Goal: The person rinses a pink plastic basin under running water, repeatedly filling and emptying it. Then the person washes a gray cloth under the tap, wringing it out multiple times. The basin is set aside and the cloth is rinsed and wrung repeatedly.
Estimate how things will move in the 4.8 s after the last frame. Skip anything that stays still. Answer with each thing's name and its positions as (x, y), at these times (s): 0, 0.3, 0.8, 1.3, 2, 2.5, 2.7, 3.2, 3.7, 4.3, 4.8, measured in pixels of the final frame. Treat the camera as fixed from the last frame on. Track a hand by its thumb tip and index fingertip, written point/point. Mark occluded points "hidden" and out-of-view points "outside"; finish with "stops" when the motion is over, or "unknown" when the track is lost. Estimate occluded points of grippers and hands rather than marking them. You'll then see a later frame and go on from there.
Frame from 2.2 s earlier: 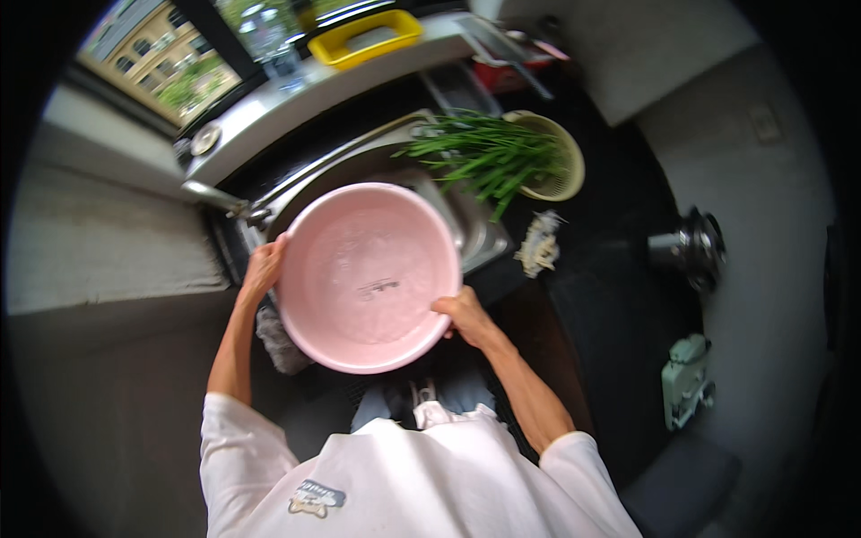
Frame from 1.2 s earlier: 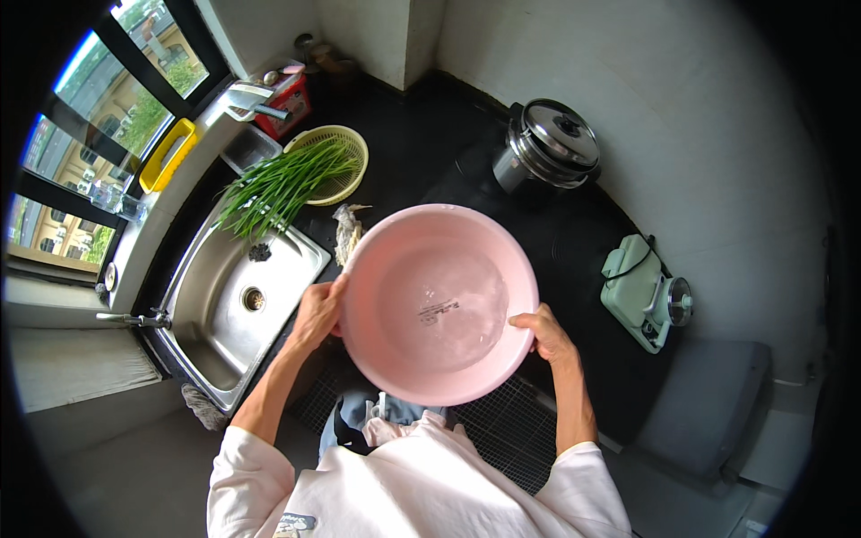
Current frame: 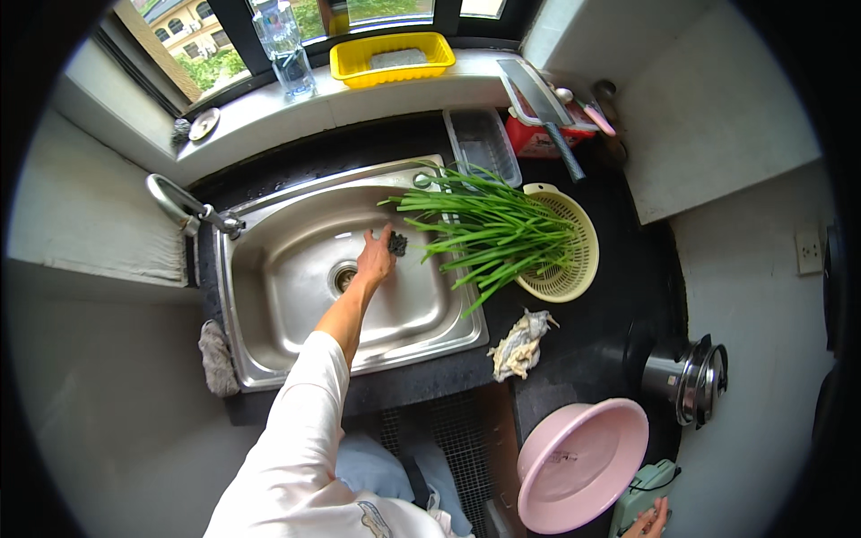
steel wool scrubber: (397, 243) (382, 262) (276, 305) (268, 312) hidden hidden hidden hidden hidden hidden hidden
curved metal faucet: (172, 199) (172, 199) (199, 192) (212, 187) (167, 197) stops
left hand: (389, 257)/(388, 227) (387, 273)/(380, 264) (298, 310)/(295, 292) (288, 296)/(290, 293) (314, 235)/(323, 230) (256, 257)/(270, 250) (294, 245)/(308, 238) (243, 279)/(263, 259) (299, 254)/(312, 242) (300, 256)/(319, 257) (306, 262)/(308, 279)
right hand: (652, 513)/(660, 503) (526, 434)/(530, 413) (270, 201)/(280, 224) (277, 212)/(274, 219) (325, 235)/(316, 244) (269, 266)/(279, 249) (290, 241)/(293, 247) (250, 281)/(272, 254) (283, 257)/(301, 241) (287, 264)/(301, 263) (425, 251)/(428, 241)

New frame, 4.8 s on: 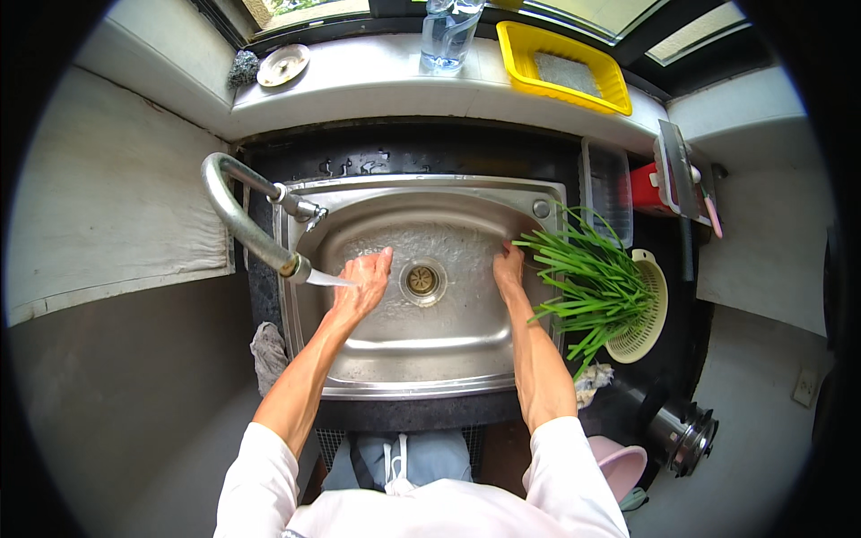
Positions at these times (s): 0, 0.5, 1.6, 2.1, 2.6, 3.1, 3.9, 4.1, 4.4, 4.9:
steel wool scrubber: hidden (377, 299) (390, 282) (499, 374) (579, 486) (584, 498) hidden hidden hidden hidden
gray cloth: (268, 355) (268, 355) (268, 355) (267, 340) (364, 239) (394, 280) (355, 274) (374, 279) (393, 300) (376, 324)
left hand: (385, 258)/(380, 273) (369, 292)/(374, 265) (319, 264)/(317, 244) (282, 350)/(250, 326) (372, 255)/(339, 217) (392, 255)/(391, 260) (347, 279)/(348, 270) (346, 295)/(346, 281) (380, 292)/(379, 269) (364, 285)/(378, 286)
right hand: (498, 256)/(501, 245) (377, 268)/(368, 261) (400, 264)/(385, 262) (484, 360)/(491, 347) (597, 475)/(604, 471) (429, 302)/(423, 297) (371, 247)/(395, 259) (394, 236)/(408, 252) (370, 268)/(394, 263) (394, 296)/(395, 306)

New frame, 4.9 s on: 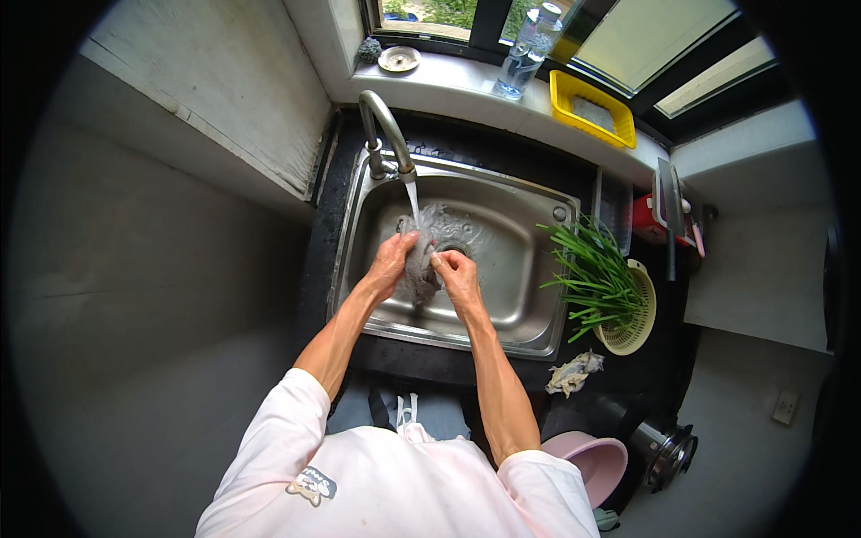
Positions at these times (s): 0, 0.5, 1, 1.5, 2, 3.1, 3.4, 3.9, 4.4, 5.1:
gray cloth: (420, 266) (426, 251) (408, 249) (403, 260) (421, 253) (419, 233) (405, 237) (409, 248) stops
left hand: (416, 237)/(424, 242) (375, 256)/(379, 266) (389, 272)/(381, 263) (407, 253)/(384, 231) (411, 275)/(407, 257) (419, 255)/(412, 222) (409, 267)/(407, 247) (407, 273)/(405, 248) (415, 264)/(408, 233) (411, 267)/(409, 241)
right hand: (436, 252)/(434, 263) (474, 204)/(467, 207) (449, 258)/(451, 255) (394, 234)/(405, 227) (400, 256)/(407, 255) (424, 227)/(429, 231) (407, 236)/(409, 241) (395, 253)/(400, 256) (412, 248)/(415, 250) (405, 247)/(410, 254)

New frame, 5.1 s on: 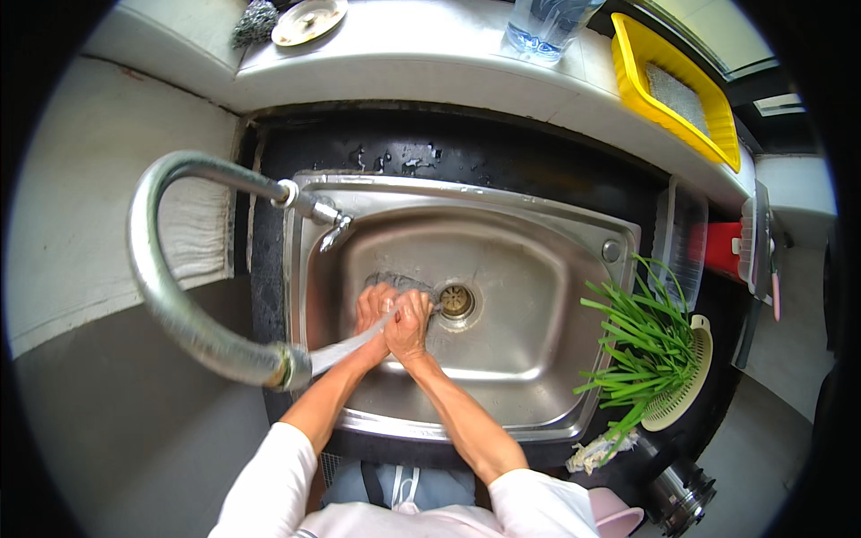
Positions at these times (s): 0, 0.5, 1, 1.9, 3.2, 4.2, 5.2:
gray cloth: (398, 286) (401, 286) (403, 278) (389, 264) (397, 266) (397, 279) (394, 287)
left hand: (403, 311)/(395, 280) (406, 313)/(394, 277) (403, 300)/(387, 258) (401, 288)/(383, 263) (397, 275)/(390, 248) (402, 300)/(394, 272) (405, 314)/(392, 279)
right hand: (389, 293)/(397, 299) (393, 292)/(402, 296) (415, 262)/(424, 265) (385, 270)/(393, 270) (406, 242)/(411, 246) (387, 271)/(394, 275) (390, 295)/(397, 295)

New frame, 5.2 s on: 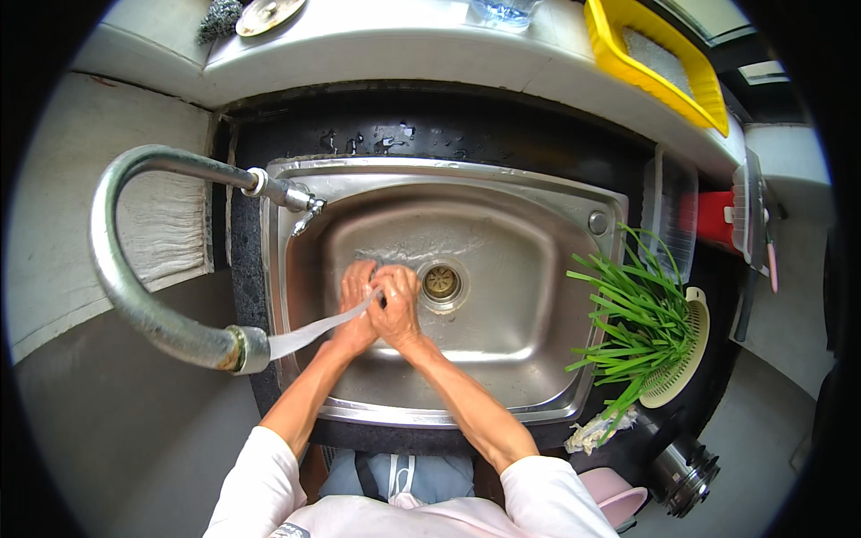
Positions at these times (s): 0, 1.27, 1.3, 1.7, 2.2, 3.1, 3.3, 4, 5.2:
gray cloth: (378, 272) (370, 278) (368, 272) (376, 274) (385, 258) (368, 234) (380, 254) (379, 268) (391, 258)
left hand: (391, 298)/(375, 264) (385, 292)/(370, 263) (383, 287)/(367, 259) (382, 297)/(372, 262) (399, 290)/(371, 254) (389, 275)/(368, 245) (394, 281)/(368, 230) (385, 280)/(371, 249) (396, 288)/(386, 258)
right hand: (374, 280)/(382, 280) (364, 268)/(371, 273) (365, 260)/(371, 267) (378, 275)/(382, 278) (388, 255)/(399, 255) (365, 240)/(370, 248) (385, 240)/(394, 233) (380, 262)/(391, 251) (383, 268)/(391, 267)

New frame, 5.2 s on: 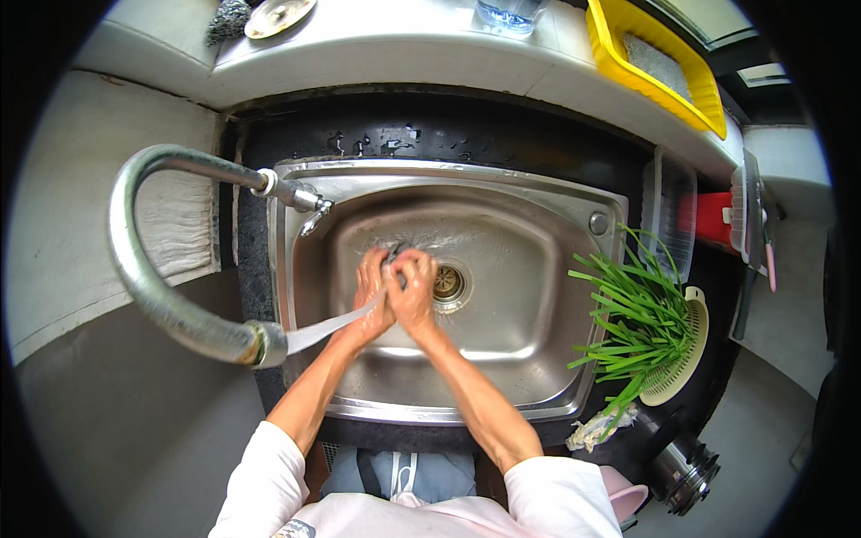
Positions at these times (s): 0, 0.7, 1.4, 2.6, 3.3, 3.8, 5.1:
gray cloth: (396, 258) (383, 270) (385, 244) (377, 249) (393, 266) (399, 266) (394, 353)
left hand: (400, 288)/(391, 258) (394, 296)/(387, 264) (395, 273)/(388, 248) (394, 283)/(378, 246) (400, 282)/(392, 266) (383, 263)/(368, 246) (323, 346)/(330, 338)
right hand: (387, 267)/(395, 267) (381, 271)/(386, 271) (384, 244)/(390, 247) (383, 233)/(389, 236) (387, 272)/(394, 273) (407, 240)/(406, 244) (408, 320)/(391, 298)

